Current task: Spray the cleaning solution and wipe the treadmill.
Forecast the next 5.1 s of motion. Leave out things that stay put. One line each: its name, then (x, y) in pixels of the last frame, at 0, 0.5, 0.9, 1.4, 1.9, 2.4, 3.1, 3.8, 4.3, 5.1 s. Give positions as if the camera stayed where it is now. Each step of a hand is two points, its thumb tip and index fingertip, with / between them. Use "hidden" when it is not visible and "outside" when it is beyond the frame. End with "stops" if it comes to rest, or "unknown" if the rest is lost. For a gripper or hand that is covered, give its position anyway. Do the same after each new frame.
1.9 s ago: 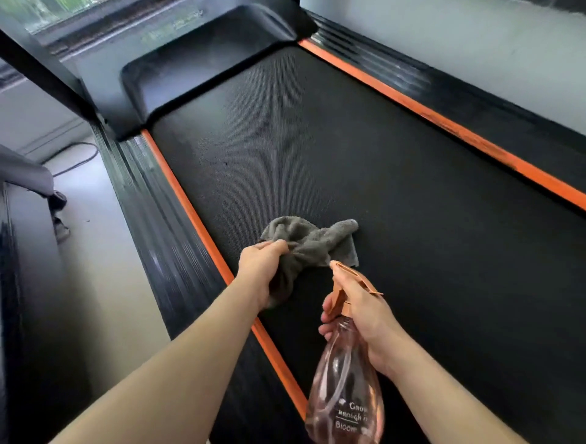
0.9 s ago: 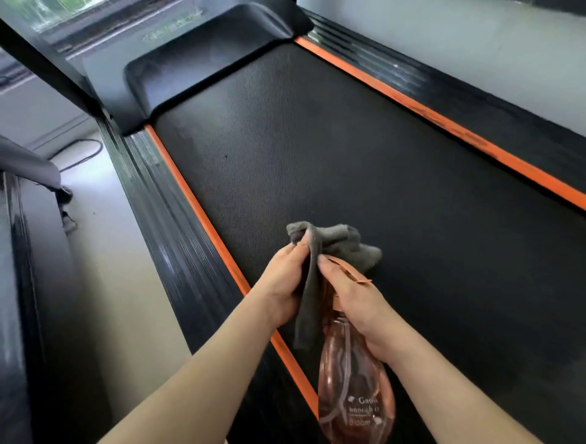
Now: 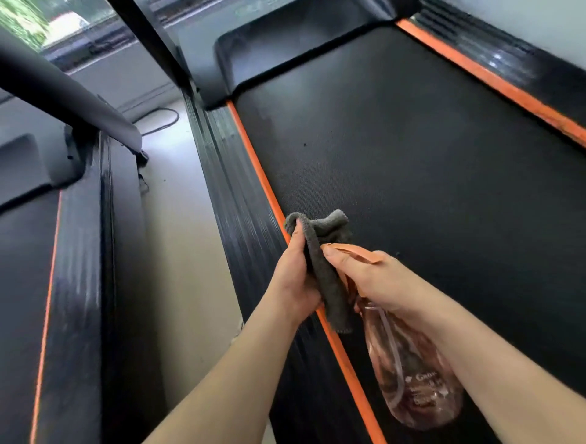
pink spray bottle with orange trigger: (401, 346) (264, 202) (215, 211) stops
gray cleaning cloth: (320, 256) (304, 272) (315, 320) (325, 228) (360, 222) (403, 305) (379, 330) (416, 362) (377, 271) (391, 315)
left hand: (304, 219)/(341, 222) (299, 271)/(301, 254) (308, 279)/(318, 281) (316, 243)/(325, 194) (355, 248)/(356, 233) (403, 375)/(393, 335) (352, 346)/(354, 349) (378, 364)/(379, 354) (353, 281)/(363, 261) (361, 354)/(367, 320)
right hand: (321, 247)/(317, 264) (223, 141)/(230, 157) (196, 217)/(203, 185) (329, 214)/(323, 204) (370, 248)/(370, 219) (421, 361)/(416, 332) (383, 377)/(363, 364) (412, 398)/(390, 381) (393, 299)/(375, 266) (421, 389)/(397, 357)

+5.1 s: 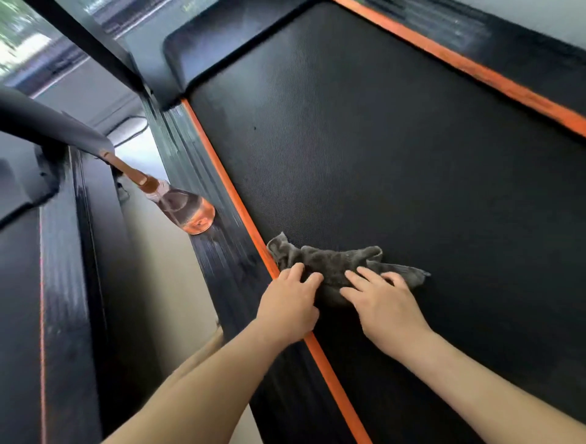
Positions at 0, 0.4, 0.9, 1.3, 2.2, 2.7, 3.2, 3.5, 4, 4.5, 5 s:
gray cleaning cloth: (334, 267) (321, 232) (233, 91) (242, 131) (286, 218) (334, 319) (317, 243) (341, 264) (335, 232) (423, 348) outside
left hand: (311, 303)/(317, 276) (316, 210)/(310, 213) (223, 98)/(214, 77) (250, 139)/(253, 134) (275, 216)/(283, 216) (315, 328)/(322, 331) (298, 273)/(308, 256) (298, 247)/(317, 249) (318, 253)/(321, 229) (412, 371)/(414, 352) outside
right hand: (362, 324)/(341, 301) (338, 198)/(324, 202) (256, 88)/(248, 82) (259, 138)/(252, 135) (291, 218)/(278, 210) (346, 324)/(337, 324) (369, 274)/(348, 264) (395, 272)/(366, 270) (353, 244)/(349, 229) (450, 376)/(430, 352) outside

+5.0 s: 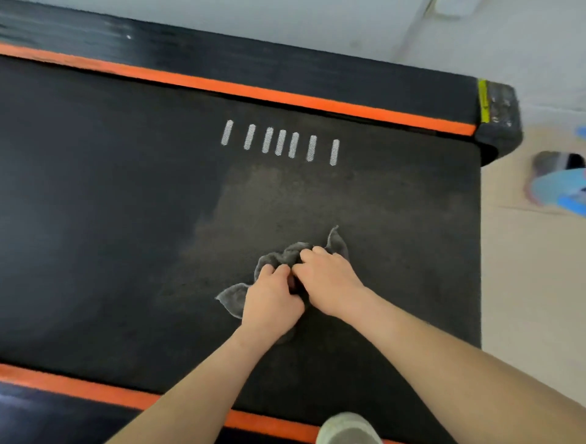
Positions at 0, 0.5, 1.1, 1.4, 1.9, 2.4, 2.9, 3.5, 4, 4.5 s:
gray cleaning cloth: (286, 267) (496, 291) (426, 235) (325, 191) (224, 256) (408, 270) (192, 219) (249, 297) (261, 316) (420, 293)
left hand: (290, 292)/(290, 287) (521, 300)/(516, 276) (421, 189)/(416, 209) (299, 183)/(317, 173) (237, 280)/(236, 271) (405, 249)/(411, 248) (154, 250)/(157, 223) (260, 317)/(264, 304) (240, 315)/(231, 296) (419, 308)/(411, 286)
right hand: (302, 280)/(293, 272) (518, 303)/(516, 291) (451, 215)/(440, 225) (341, 184)/(339, 189) (242, 254)/(217, 252) (427, 233)/(418, 227) (225, 205)/(216, 205) (257, 273)/(252, 286) (261, 295)/(240, 281) (427, 300)/(418, 283)

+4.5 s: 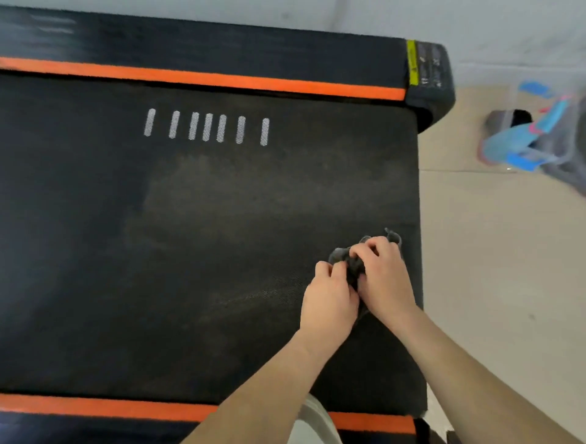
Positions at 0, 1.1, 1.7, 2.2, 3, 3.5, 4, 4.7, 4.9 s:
gray cleaning cloth: (354, 264) (475, 228) (395, 262) (412, 260) outside (57, 336) (63, 332) (57, 304) (54, 314)
left hand: (351, 279)/(345, 259) (460, 194)/(467, 201) (367, 281)/(376, 267) (403, 250)/(398, 250) outside (49, 350)/(63, 340) (2, 354)/outside (25, 341)/(6, 323) (15, 348)/outside
right hand: (362, 270)/(353, 255) (506, 242)/(495, 230) (386, 286)/(384, 269) (433, 246)/(423, 246) outside (43, 295)/(25, 284) (17, 342)/(9, 319) (12, 315)/outside outside

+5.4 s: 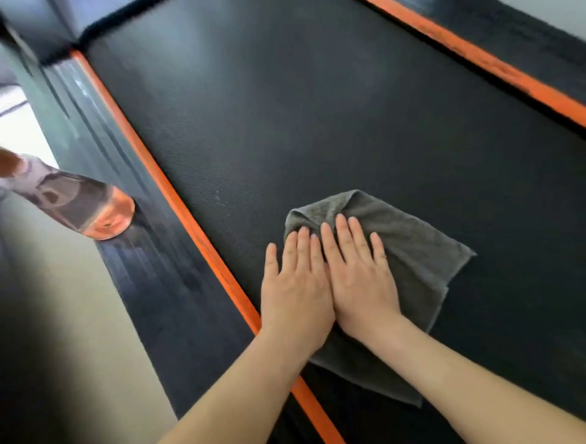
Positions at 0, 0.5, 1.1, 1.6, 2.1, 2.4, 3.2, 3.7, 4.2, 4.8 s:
gray cleaning cloth: (371, 284) (238, 189) (334, 225) (436, 270) outside (538, 300) outside outside outside outside
left hand: (320, 277)/(308, 230) (215, 201)/(205, 164) (312, 256)/(292, 234) (473, 317)/(441, 277) outside (495, 330)/(482, 293) outside/(577, 251) outside (545, 335)/(510, 308) outside
right hand: (324, 268)/(327, 225) (209, 184)/(204, 152) (321, 225)/(325, 194) (468, 276)/(463, 238) outside (524, 296)/(517, 254) outside outside outside outside

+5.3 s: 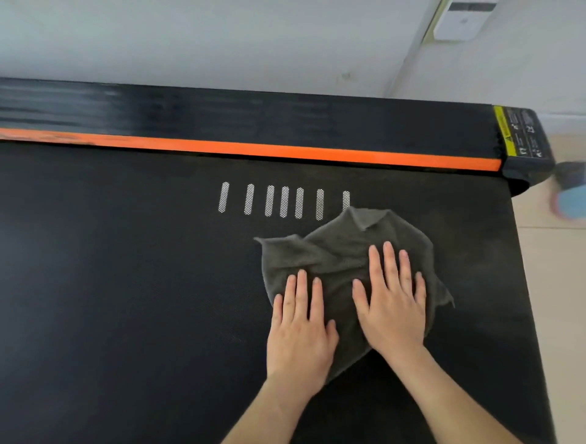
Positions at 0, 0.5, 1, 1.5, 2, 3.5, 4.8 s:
gray cleaning cloth: (348, 279) (235, 219) (231, 208) (349, 214) (138, 195) outside (161, 381)
left hand: (327, 323)/(310, 287) (207, 239)/(181, 213) (247, 237)/(224, 200) (319, 243)/(310, 205) (105, 222)/(85, 197) outside outside
right hand: (357, 283)/(373, 252) (226, 199)/(231, 170) (239, 200)/(240, 172) (351, 195)/(377, 176) (105, 193)/(116, 163) outside (161, 388)/(157, 333)

